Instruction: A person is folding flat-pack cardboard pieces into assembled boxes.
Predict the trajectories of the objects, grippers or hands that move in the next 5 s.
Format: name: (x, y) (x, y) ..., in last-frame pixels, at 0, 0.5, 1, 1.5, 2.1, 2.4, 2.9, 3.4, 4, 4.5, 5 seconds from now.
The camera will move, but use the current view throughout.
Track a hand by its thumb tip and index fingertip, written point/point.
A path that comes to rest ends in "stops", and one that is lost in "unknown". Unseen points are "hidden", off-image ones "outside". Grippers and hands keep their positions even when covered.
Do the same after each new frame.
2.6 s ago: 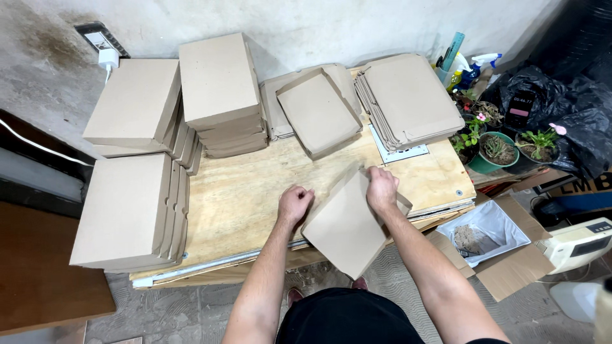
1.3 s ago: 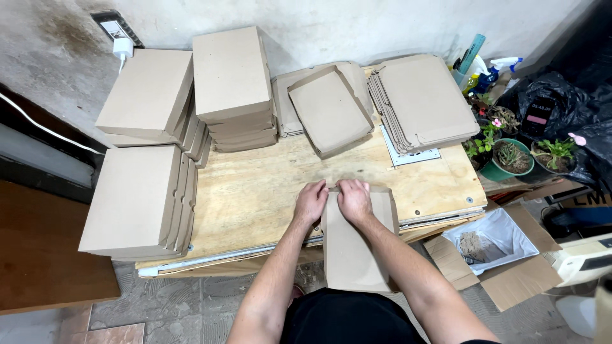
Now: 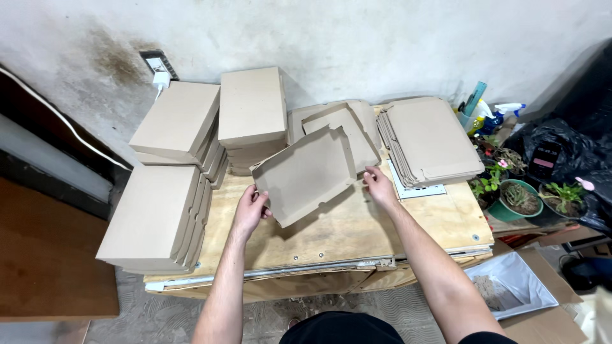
folded cardboard box lid: (304, 175) (289, 153) (323, 157) (338, 174) (341, 189) (345, 193) (346, 196) stops
folded cardboard box base tray: (352, 136) (356, 160) (342, 209) (350, 221) stops
left hand: (266, 194)/(266, 188) (250, 176)/(248, 166) (278, 171)/(277, 161) (295, 186)/(291, 168) (304, 197)/(295, 181) (306, 203)/(297, 188) (319, 225)/(302, 199) (322, 238)/(311, 209) (319, 237)/(311, 210) (318, 231)/(313, 217) (316, 229)/(311, 222)
right hand: (366, 171)/(366, 168) (371, 182)/(371, 180) (385, 189)/(387, 182) (393, 152)/(390, 151) (390, 177)/(385, 174) (381, 194)/(386, 179) (385, 199)/(394, 187) (384, 204)/(396, 195) (385, 203)/(397, 197) (386, 205)/(397, 201) (385, 213)/(397, 200)

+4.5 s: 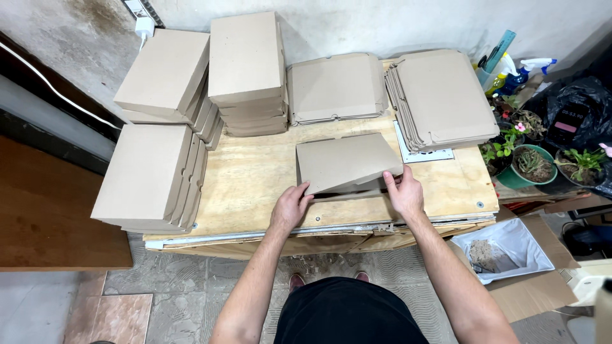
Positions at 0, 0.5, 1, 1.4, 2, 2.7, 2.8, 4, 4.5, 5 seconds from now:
folded cardboard box lid: (347, 162) (345, 163) (340, 163) (338, 163) (337, 164) (337, 161) (335, 159) (270, 136) (187, 86) (164, 69)
left hand: (314, 197)/(310, 182) (312, 195)/(308, 187) (381, 188)/(387, 166) (380, 183)/(393, 171) (382, 192)/(381, 176) (304, 186)/(294, 168) (297, 180)/(291, 166) (221, 189)/(223, 179) (149, 142)/(153, 145) (145, 102)/(145, 114)
right hand: (386, 172)/(398, 167) (385, 179)/(399, 166) (384, 185)/(394, 171) (395, 179)/(394, 171) (388, 184)/(390, 178) (393, 189)/(394, 165) (394, 186)/(392, 163) (312, 141)/(317, 118) (242, 133)/(247, 111) (258, 133)/(262, 122)

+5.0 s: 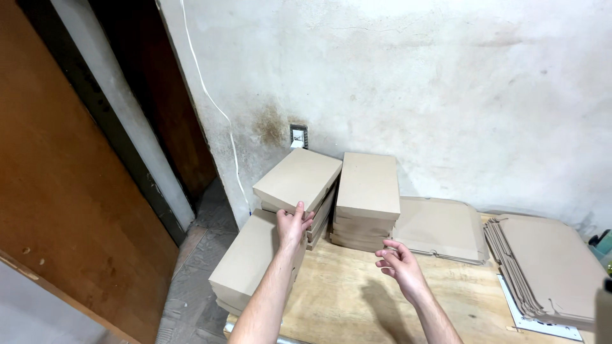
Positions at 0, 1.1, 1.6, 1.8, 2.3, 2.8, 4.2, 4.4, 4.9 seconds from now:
flat cardboard box blank: (555, 268) (555, 268) (555, 268) (555, 268) (555, 268) (551, 261) (551, 235) (532, 241) (466, 264)
left hand: (299, 202)/(286, 209) (329, 233)/(353, 236) (403, 265)/(414, 272) (434, 277)/(440, 287) (523, 303)/(512, 300) (558, 292)/(530, 283) (526, 280)/(513, 266) (519, 258)/(485, 244) (427, 221)/(425, 221)
right hand: (384, 251)/(384, 242) (460, 247)/(431, 243) (533, 302)/(495, 301) (558, 314)/(517, 313) (575, 322)/(565, 321) (592, 311)/(589, 312) outside (599, 297)/outside (539, 313)/(541, 301)

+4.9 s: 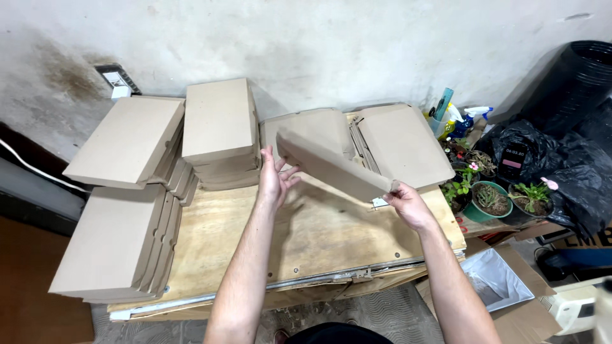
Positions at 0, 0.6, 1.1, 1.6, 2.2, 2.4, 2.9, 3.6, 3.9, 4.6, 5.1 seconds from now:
flat cardboard box blank: (335, 167) (315, 218) (310, 233) (306, 235) (316, 233) (316, 233) (315, 234) (315, 233) (316, 234) (314, 233) (316, 227)
left hand: (261, 147)/(270, 145) (266, 224)/(259, 211) (267, 243)/(258, 228) (266, 235)/(254, 220) (271, 232)/(255, 215) (271, 232)/(255, 215) (270, 233)/(256, 213) (270, 232)/(264, 212) (271, 231)/(266, 212) (274, 221)/(262, 214) (264, 214)/(267, 215)
right hand: (383, 194)/(383, 184) (374, 220)/(368, 208) (352, 228)/(352, 213) (314, 233)/(319, 216) (280, 225)/(286, 202) (280, 226)/(283, 203) (280, 226)/(277, 207) (279, 226)/(276, 206) (279, 225)/(276, 206) (312, 209)/(315, 196) (314, 191)/(318, 189)

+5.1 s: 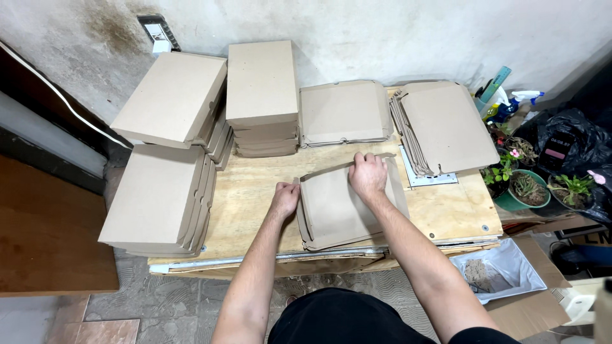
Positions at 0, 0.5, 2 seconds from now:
flat cardboard box blank: (348, 202) (347, 183) (346, 223)
left hand: (298, 185)/(299, 186) (296, 168)/(308, 181) (310, 191)/(309, 180)
right hand: (354, 166)/(357, 163) (361, 149)/(364, 146) (326, 196)/(327, 177)

